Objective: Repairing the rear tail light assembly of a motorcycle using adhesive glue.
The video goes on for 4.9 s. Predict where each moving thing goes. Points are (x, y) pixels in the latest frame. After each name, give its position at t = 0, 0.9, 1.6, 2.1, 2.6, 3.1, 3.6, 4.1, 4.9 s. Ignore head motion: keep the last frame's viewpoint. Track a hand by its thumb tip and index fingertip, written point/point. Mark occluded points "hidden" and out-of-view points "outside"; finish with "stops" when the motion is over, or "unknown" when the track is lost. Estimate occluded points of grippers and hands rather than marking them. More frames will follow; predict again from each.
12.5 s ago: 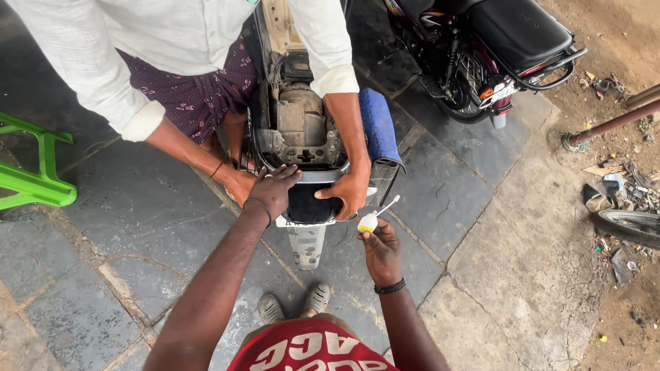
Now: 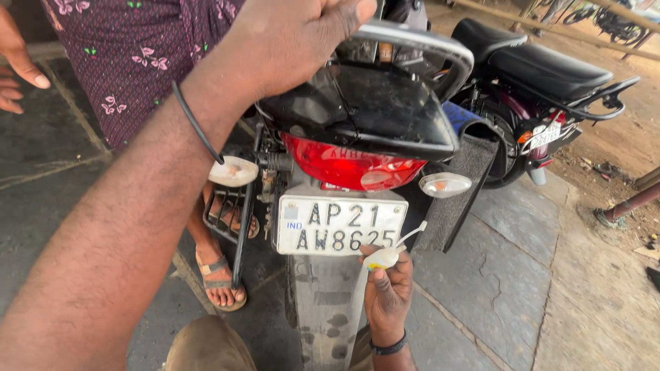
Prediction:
small white glue bottle with tethered cap: (383, 259) (405, 297) (526, 84) (418, 90) (382, 103) (377, 113) (380, 114) (381, 101) (373, 116)
left hand: (364, 13)/(364, 3) (392, 13)/outside (383, 38)/(337, 28) (512, 126)/(499, 132) (447, 148)/(438, 185) (421, 140)/(407, 182) (426, 138)/(412, 178) (407, 112)/(397, 154) (412, 169)/(402, 192)
right hand: (381, 273)/(385, 251) (406, 302)/(409, 286) (530, 89)/(521, 78) (424, 97)/(410, 80) (385, 97)/(370, 96) (385, 114)/(372, 106) (388, 112)/(374, 106) (390, 99)/(376, 94) (380, 111)/(364, 114)

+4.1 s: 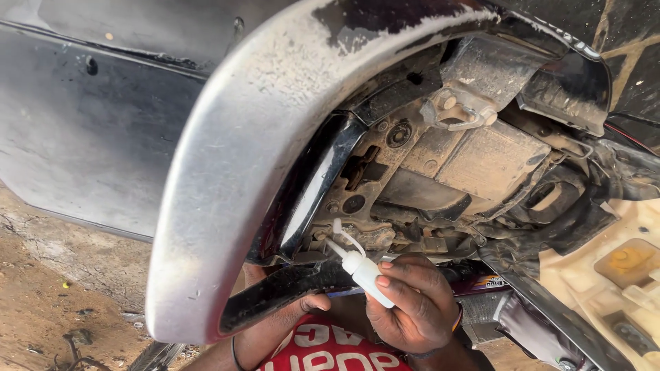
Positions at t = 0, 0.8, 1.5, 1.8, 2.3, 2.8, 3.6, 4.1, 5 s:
small white glue bottle with tethered cap: (367, 276) (365, 250) (308, 291) (286, 304) (260, 321) (117, 294) (133, 286) (247, 251) (336, 255)
left hand: (324, 299)/(295, 244) (269, 249)/(242, 218) (230, 269)/(218, 248) (227, 269)/(216, 256) (141, 326)/(109, 299) (132, 343)/(100, 314) (132, 347)/(78, 305) (116, 331)/(73, 301) outside
right hand: (367, 291)/(381, 276) (368, 264)/(378, 238) (314, 297)/(317, 290) (296, 302)/(288, 304) (265, 340)/(270, 312) (152, 289)/(116, 321) (167, 280)/(115, 309) (241, 288)/(271, 239) (338, 278)/(354, 248)

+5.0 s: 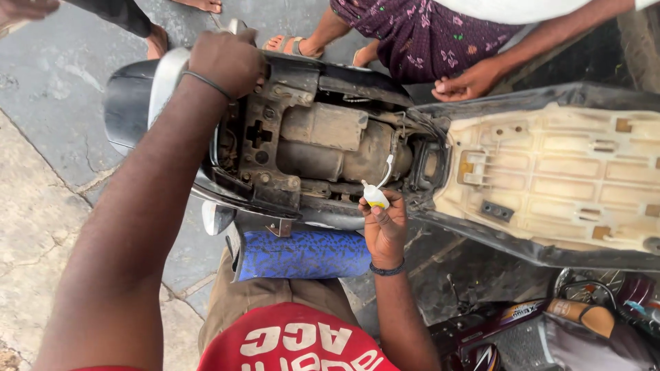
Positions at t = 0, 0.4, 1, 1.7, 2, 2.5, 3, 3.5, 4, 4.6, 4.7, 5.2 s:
small white glue bottle with tethered cap: (375, 197) (376, 201) (400, 195) (423, 231) (438, 250) (443, 240) (440, 229) (438, 219) (428, 232) (274, 241) (245, 243) (218, 256)
left hand: (255, 71)/(254, 65) (248, 63)/(253, 66) (245, 96)/(246, 77) (282, 277)/(288, 265) (309, 255)/(310, 248) (351, 179)/(358, 172) (366, 195)/(375, 178) (373, 201)/(374, 193) (369, 240)/(376, 233) (250, 224)/(266, 198) (230, 215)/(253, 194) (189, 228)/(197, 218)
right hand: (378, 209)/(385, 195) (379, 212)/(385, 198) (402, 211)/(407, 194) (422, 240)/(427, 225) (438, 257)/(445, 241) (451, 246)/(447, 232) (449, 234)/(443, 220) (442, 228)/(442, 211) (429, 244)/(430, 224) (275, 257)/(273, 231) (251, 260)/(246, 232) (218, 275)/(222, 237)

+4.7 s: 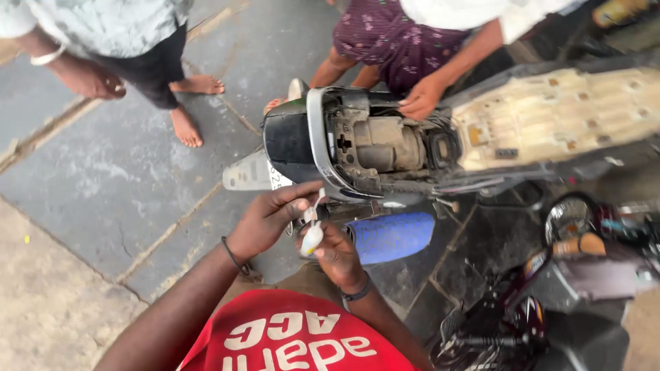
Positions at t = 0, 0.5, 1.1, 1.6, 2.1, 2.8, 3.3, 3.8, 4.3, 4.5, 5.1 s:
small white glue bottle with tethered cap: (311, 239) (303, 242) (302, 237) (308, 241) (310, 249) (302, 259) (284, 284) (329, 243) (306, 242) (301, 252) (304, 249)
left hand: (306, 205)/(318, 189) (283, 215)/(287, 206) (278, 216)/(283, 211) (283, 219)/(289, 212) (274, 227)/(283, 221) (225, 217)/(285, 163) (264, 275)/(322, 205) (150, 137)/(239, 119) (300, 242)/(308, 234) (298, 255)/(308, 248) (298, 254)/(304, 244)
right hand: (322, 252)/(309, 231) (311, 254)/(299, 230) (307, 253)/(304, 224) (299, 254)/(309, 227) (289, 259)/(307, 237) (287, 272)/(296, 243) (274, 296)/(282, 280) (329, 255)/(334, 223) (302, 259)/(324, 233) (334, 259)/(344, 227) (316, 255)/(319, 237)

